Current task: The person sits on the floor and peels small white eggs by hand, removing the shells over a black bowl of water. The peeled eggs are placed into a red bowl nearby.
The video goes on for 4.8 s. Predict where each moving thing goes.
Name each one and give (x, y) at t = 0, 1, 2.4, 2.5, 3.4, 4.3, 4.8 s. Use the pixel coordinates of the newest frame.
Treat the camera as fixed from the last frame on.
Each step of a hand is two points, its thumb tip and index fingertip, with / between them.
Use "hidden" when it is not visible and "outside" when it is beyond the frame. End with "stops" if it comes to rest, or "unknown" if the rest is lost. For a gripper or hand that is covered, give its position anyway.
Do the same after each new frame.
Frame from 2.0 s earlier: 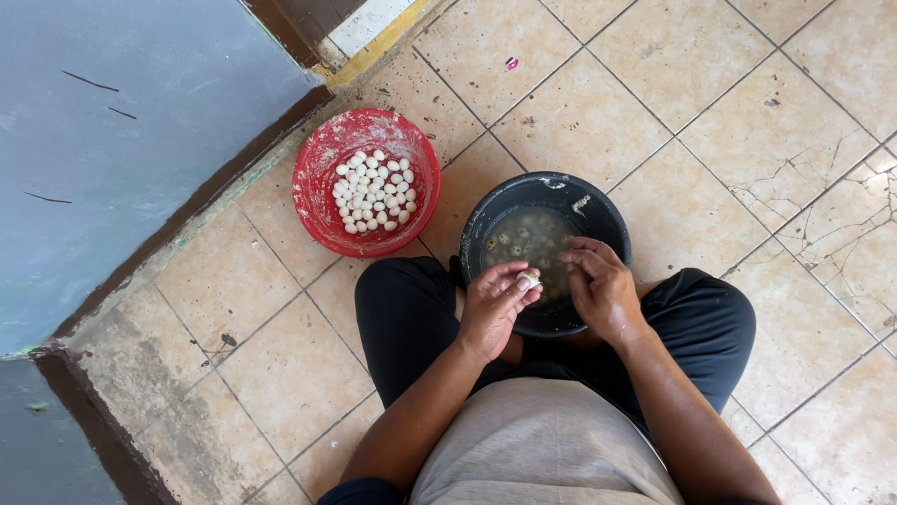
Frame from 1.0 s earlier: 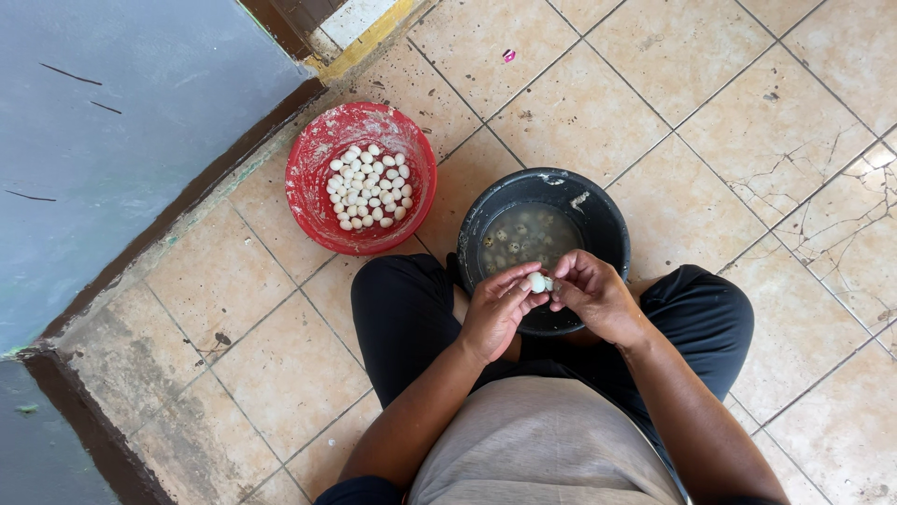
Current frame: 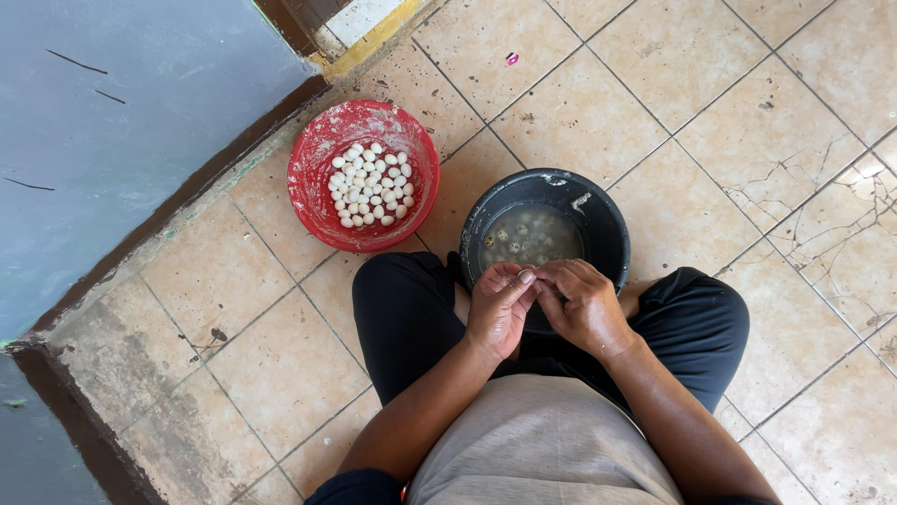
small white quail egg: (534, 277) (557, 285) (485, 261) (440, 234) hidden hidden hidden
small quail egg: hidden hidden hidden hidden (550, 277) (577, 284) (562, 289)
left hand: (524, 277)/(516, 271) (558, 300)/(560, 273) (487, 271)/(498, 258) (450, 240)/(448, 228) (528, 274)/(528, 252) (580, 292)/(579, 273) (552, 289)/(564, 274)
right hand: (537, 287)/(541, 274) (577, 282)/(578, 280) (569, 286)/(566, 280) (569, 287)/(565, 279) (546, 275)/(544, 267) (588, 286)/(592, 277) (574, 288)/(576, 285)

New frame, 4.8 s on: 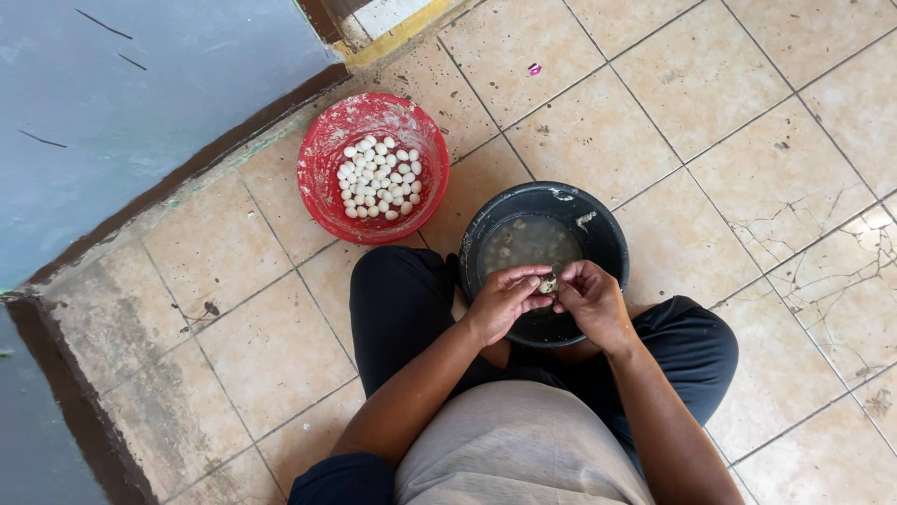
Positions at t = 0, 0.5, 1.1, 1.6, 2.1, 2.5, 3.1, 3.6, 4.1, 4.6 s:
left hand: (537, 282)/(550, 269) (529, 279)/(546, 272) (550, 297)/(558, 279) (551, 301)/(557, 282) (550, 300)/(560, 281) (552, 304)/(559, 284) (553, 302)/(564, 284) (548, 296)/(560, 286) (548, 302)/(545, 282) (552, 304)/(555, 293)
right hand: (558, 283)/(560, 281) (570, 278)/(571, 272) (558, 286)/(562, 277) (556, 291)/(560, 283) (561, 291)/(565, 286) (559, 295)/(562, 282) (572, 292)/(571, 286) (581, 283)/(582, 281) (559, 299)/(562, 288) (563, 297)/(568, 290)

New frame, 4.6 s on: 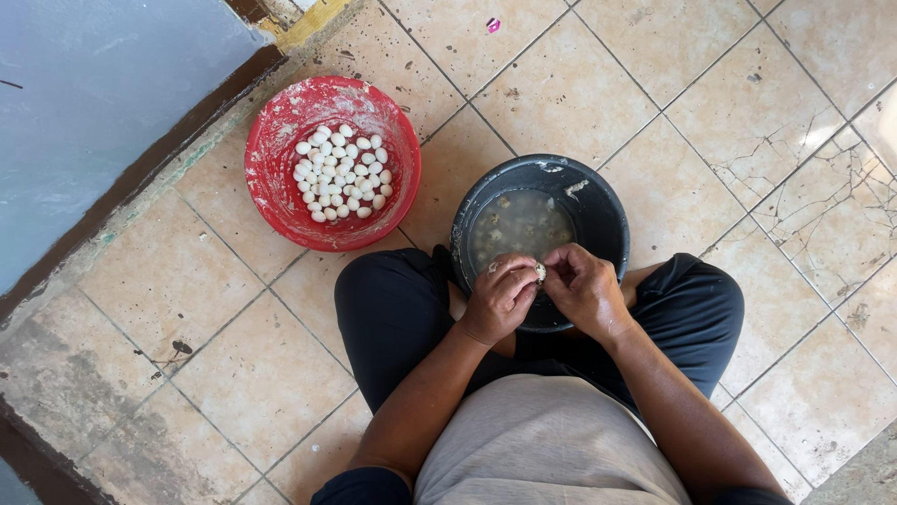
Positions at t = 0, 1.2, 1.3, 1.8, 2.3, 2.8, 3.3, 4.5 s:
right hand: (546, 271)/(550, 263) (546, 272)/(550, 264) (547, 274)/(551, 266) (563, 259)/(564, 252) (543, 272)/(546, 261) (543, 272)/(546, 265) (547, 274)/(554, 268) (558, 269)/(560, 265)

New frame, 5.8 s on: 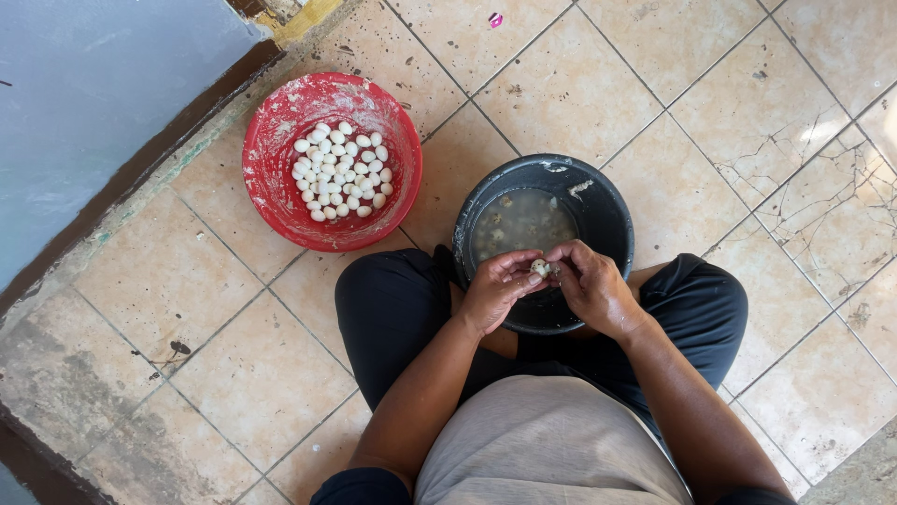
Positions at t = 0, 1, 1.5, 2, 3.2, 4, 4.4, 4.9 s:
left hand: (534, 274)/(542, 255) (534, 270)/(535, 250) (542, 276)/(541, 261) (543, 277)/(544, 262) (521, 258)/(536, 243) (534, 272)/(534, 252) stops
right hand: (552, 265)/(551, 256) (550, 266)/(550, 255) (552, 259)/(553, 253) (552, 267)/(553, 253) (573, 251)/(573, 242) (551, 267)/(549, 258) (552, 265)/(549, 252) (554, 265)/(556, 258)

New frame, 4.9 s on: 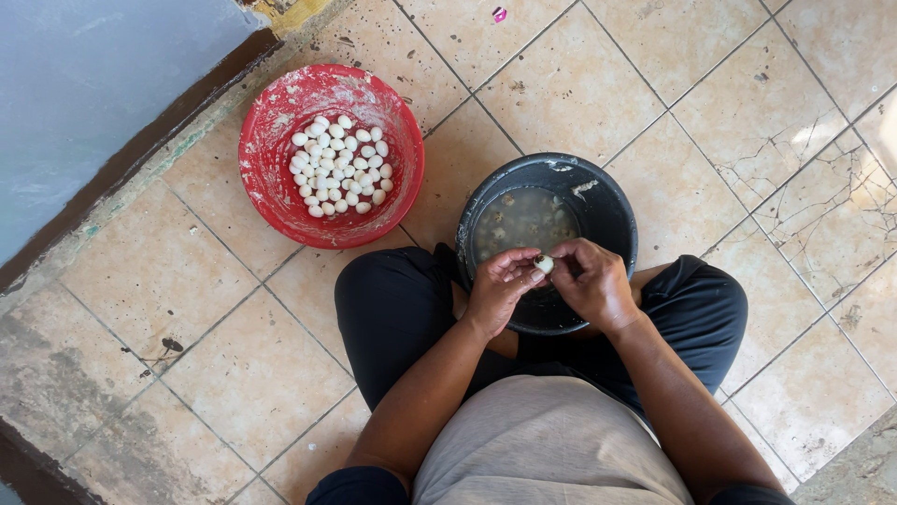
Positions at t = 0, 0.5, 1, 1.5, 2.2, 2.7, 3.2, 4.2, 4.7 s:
left hand: (537, 271)/(541, 252) (543, 272)/(542, 250) (544, 275)/(555, 261) (540, 272)/(548, 254) (532, 264)/(539, 249) (535, 265)/(541, 254) (533, 265)/(544, 248) (533, 264)/(540, 254) (524, 257)/(532, 242)

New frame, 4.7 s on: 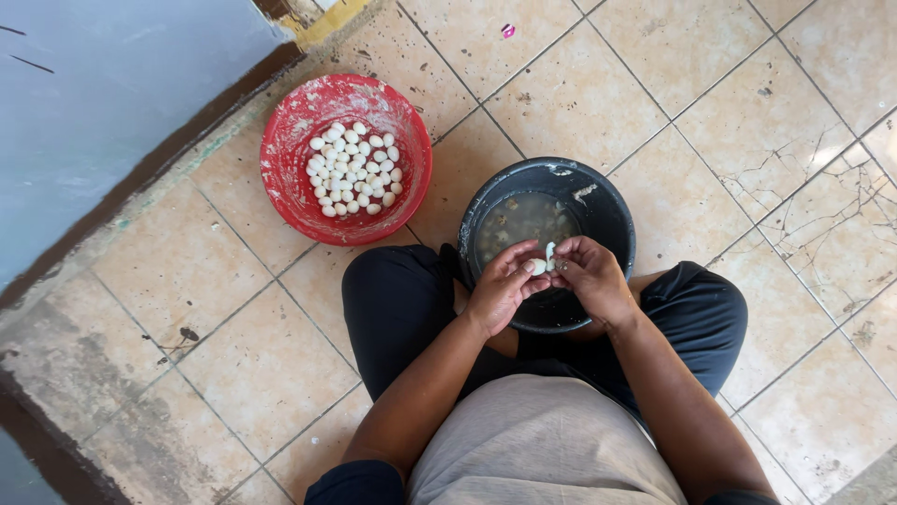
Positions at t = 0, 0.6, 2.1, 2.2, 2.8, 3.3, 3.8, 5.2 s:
small quail egg: (537, 267) (553, 255) (441, 212) (375, 188) hidden hidden hidden hidden
left hand: (529, 262)/(538, 248) (532, 247)/(551, 244) (427, 218)/(442, 212) (371, 194)/(373, 188) (418, 205)/(420, 199) (539, 255)/(539, 231) (531, 255)/(537, 237) (540, 266)/(545, 245)
right hand: (557, 260)/(557, 253) (566, 272)/(569, 259) (554, 247)/(548, 235) (555, 245)/(548, 228) (547, 258)/(545, 250) (550, 241)/(532, 240) (562, 249)/(560, 243) (552, 264)/(559, 258)

